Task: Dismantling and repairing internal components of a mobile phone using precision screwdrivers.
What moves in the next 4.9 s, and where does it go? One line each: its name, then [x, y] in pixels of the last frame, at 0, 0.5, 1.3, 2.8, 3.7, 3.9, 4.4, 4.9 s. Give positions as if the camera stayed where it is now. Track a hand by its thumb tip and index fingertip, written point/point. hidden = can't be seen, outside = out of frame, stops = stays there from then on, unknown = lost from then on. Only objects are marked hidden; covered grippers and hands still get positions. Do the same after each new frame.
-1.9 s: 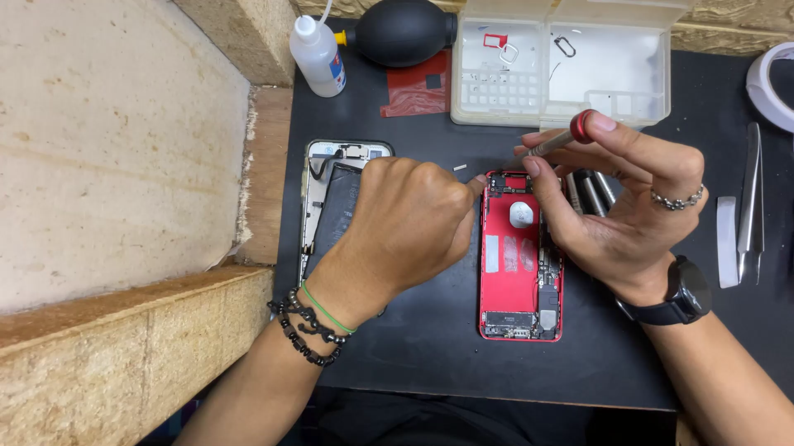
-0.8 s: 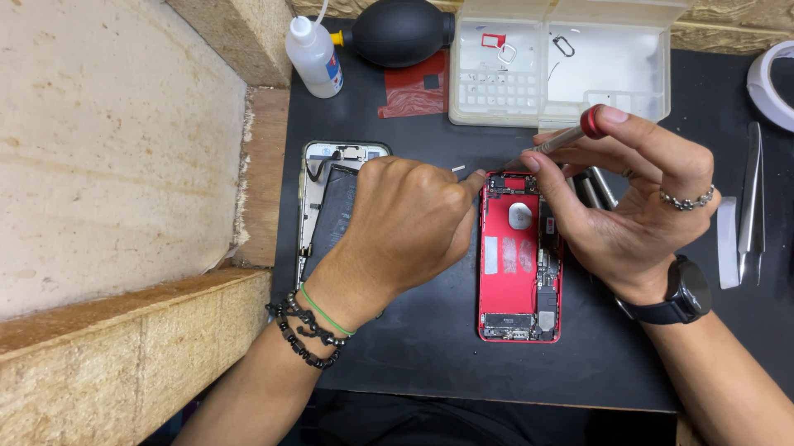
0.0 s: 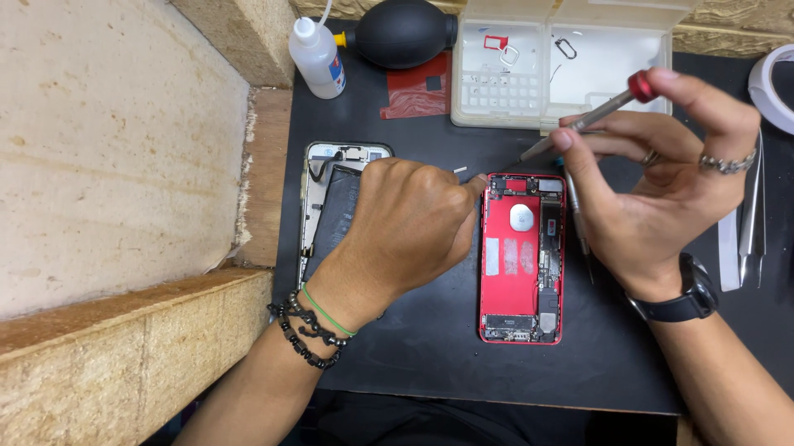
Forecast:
red-capped precision screwdriver: [578, 125] [587, 112] [585, 116] [583, 142] [583, 140] [582, 139] [579, 141] [563, 150]
left hand: [463, 194]/[464, 199] [460, 189]/[450, 210] [469, 184]/[452, 210] [461, 195]/[462, 208] [469, 192]/[459, 214] [473, 191]/[462, 211] [480, 187]/[453, 215] [485, 186]/[448, 218]
right hand: [559, 123]/[666, 91] [576, 103]/[681, 62] [579, 108]/[669, 72] [570, 132]/[665, 103] [570, 132]/[669, 104] [568, 134]/[668, 104] [564, 135]/[662, 109] [557, 152]/[624, 126]

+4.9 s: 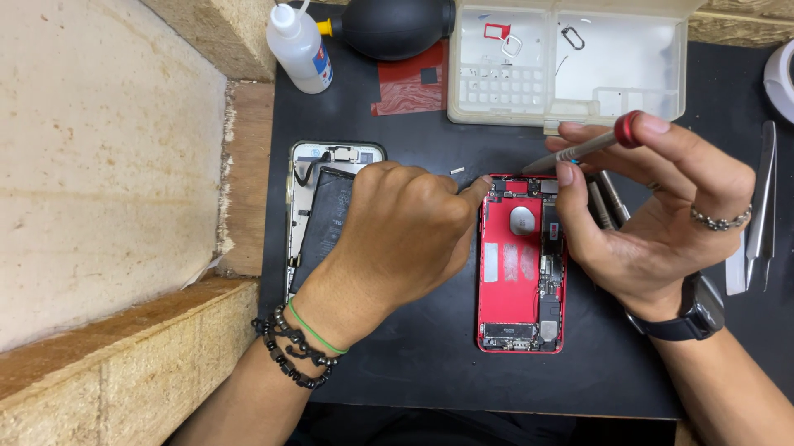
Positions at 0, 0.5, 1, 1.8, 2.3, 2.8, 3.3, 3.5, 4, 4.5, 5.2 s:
red-capped precision screwdriver: [573, 151] [556, 154] [563, 158] [565, 158] [576, 160] [587, 154] [642, 146] [629, 151] [603, 155] [603, 147] [704, 111]
left hand: [484, 186]/[445, 220] [479, 184]/[452, 213] [462, 194]/[463, 207] [463, 201]/[476, 193] [473, 193]/[466, 200] [479, 190]/[452, 205] [465, 198]/[484, 184] [460, 195]/[486, 186] [445, 195]/[438, 217] [446, 187]/[438, 209] [455, 185]/[467, 175]
right hand: [565, 151]/[645, 126] [553, 152]/[622, 133] [536, 169]/[621, 141] [524, 175]/[613, 149] [531, 164]/[628, 142] [543, 156]/[655, 134] [620, 131]/[743, 123] [602, 137]/[725, 133] [588, 157]/[677, 140] [597, 155]/[683, 139] [701, 114]/outside

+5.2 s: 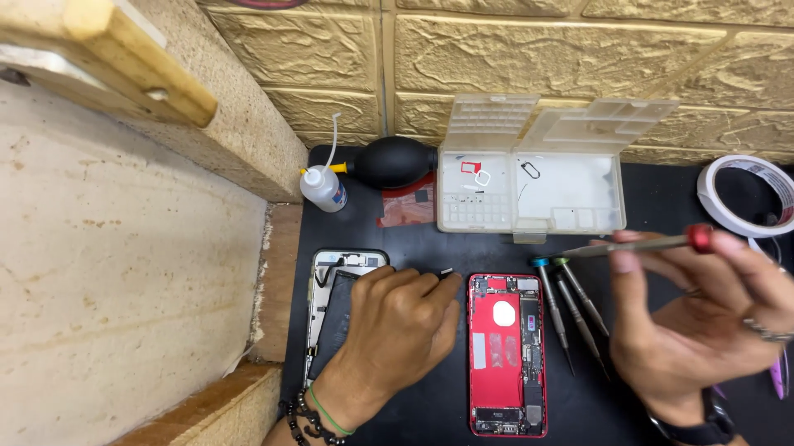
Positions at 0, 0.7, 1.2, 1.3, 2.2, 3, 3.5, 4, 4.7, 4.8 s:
red-capped precision screwdriver: [623, 248] [521, 168] [524, 168] [523, 168] [554, 153] [580, 148] [584, 161] [583, 211] [586, 268] [580, 272]
left hand: [444, 293]/[453, 285] [444, 288]/[450, 284] [446, 287]/[453, 277] [448, 287]/[455, 275] [447, 290]/[454, 278] [445, 293]/[452, 283] [441, 291]/[439, 306] [441, 300]/[435, 315] [449, 302]/[441, 321] [451, 302]/[440, 323]
right hand: [624, 247]/[712, 236] [525, 170]/[580, 141] [531, 167]/[592, 141] [530, 168]/[590, 142] [562, 139]/[640, 109] [603, 134]/[661, 97] [610, 146]/[664, 108] [604, 200]/[660, 162] [602, 259]/[668, 231] [594, 259]/[664, 238]

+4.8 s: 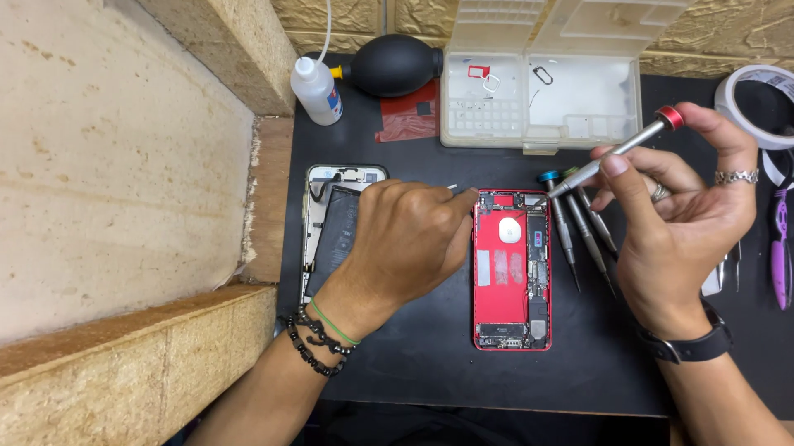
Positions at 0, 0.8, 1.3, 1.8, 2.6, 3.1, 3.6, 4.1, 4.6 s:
red-capped precision screwdriver: [593, 167] [591, 176] [646, 162] [567, 178] [549, 179] [555, 178] [563, 177] [553, 178] [567, 172]
left hand: [456, 206]/[446, 228] [454, 205]/[444, 224] [459, 207]/[467, 204] [461, 216]/[450, 230] [453, 218]/[439, 243] [449, 223]/[441, 239] [456, 215]/[453, 230] [456, 220]/[451, 232] [448, 225]/[449, 235]
right hand: [608, 152]/[685, 119] [609, 166]/[694, 144] [671, 148]/[765, 125] [570, 170]/[652, 157] [550, 173]/[629, 157] [560, 171]/[638, 157] [570, 168]/[647, 155] [555, 171]/[634, 153] [574, 162]/[656, 151]

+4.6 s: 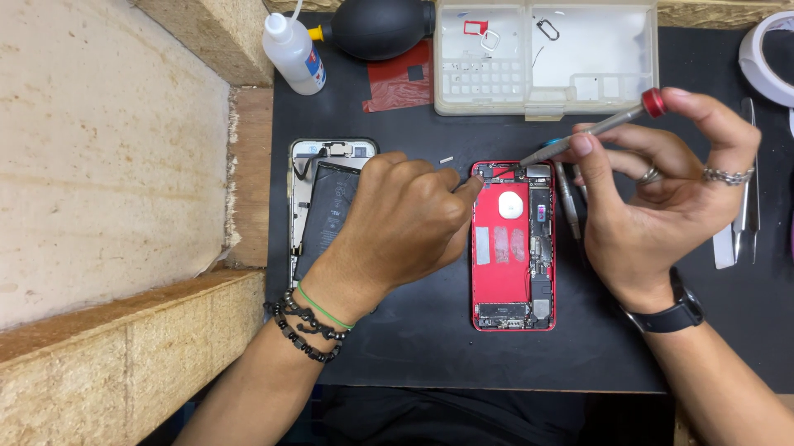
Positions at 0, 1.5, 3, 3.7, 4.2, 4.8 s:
red-capped precision screwdriver: [574, 139] [619, 177] [590, 197] stops
green-capped precision screwdriver: [607, 187] [607, 187] [549, 148] stops
left hand: [444, 202]/[445, 212] [451, 197]/[434, 219] stops
right hand: [583, 128]/[677, 110] [620, 198]/[604, 141] [547, 147]/[631, 107] [550, 143]/[638, 107] [554, 141]/[645, 102] [545, 146]/[634, 112]

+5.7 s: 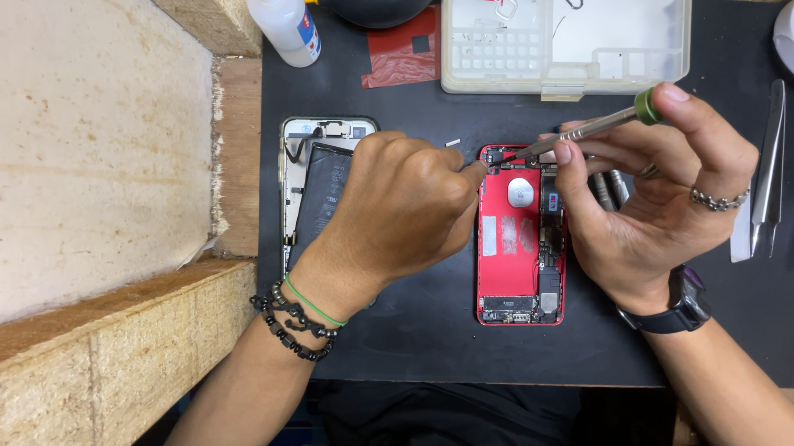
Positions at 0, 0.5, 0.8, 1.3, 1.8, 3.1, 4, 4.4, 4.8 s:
green-capped precision screwdriver: [571, 135] [565, 139] [563, 141] [554, 142] [537, 142] [539, 147] [533, 145] [522, 145] [524, 155]
left hand: [459, 177]/[440, 205] [459, 176]/[439, 204] [459, 176]/[442, 204] [459, 175]/[441, 204] [453, 160]/[437, 194] [442, 167]/[430, 197] [459, 164]/[438, 192] [451, 168]/[438, 191] [450, 175]/[452, 182]
right hand: [564, 136]/[663, 99] [558, 138]/[657, 105] [554, 142]/[651, 116] [547, 145]/[625, 116] [534, 142]/[595, 109] [521, 157]/[601, 130] [502, 158]/[582, 135] [512, 159]/[570, 129] [502, 165]/[567, 151]

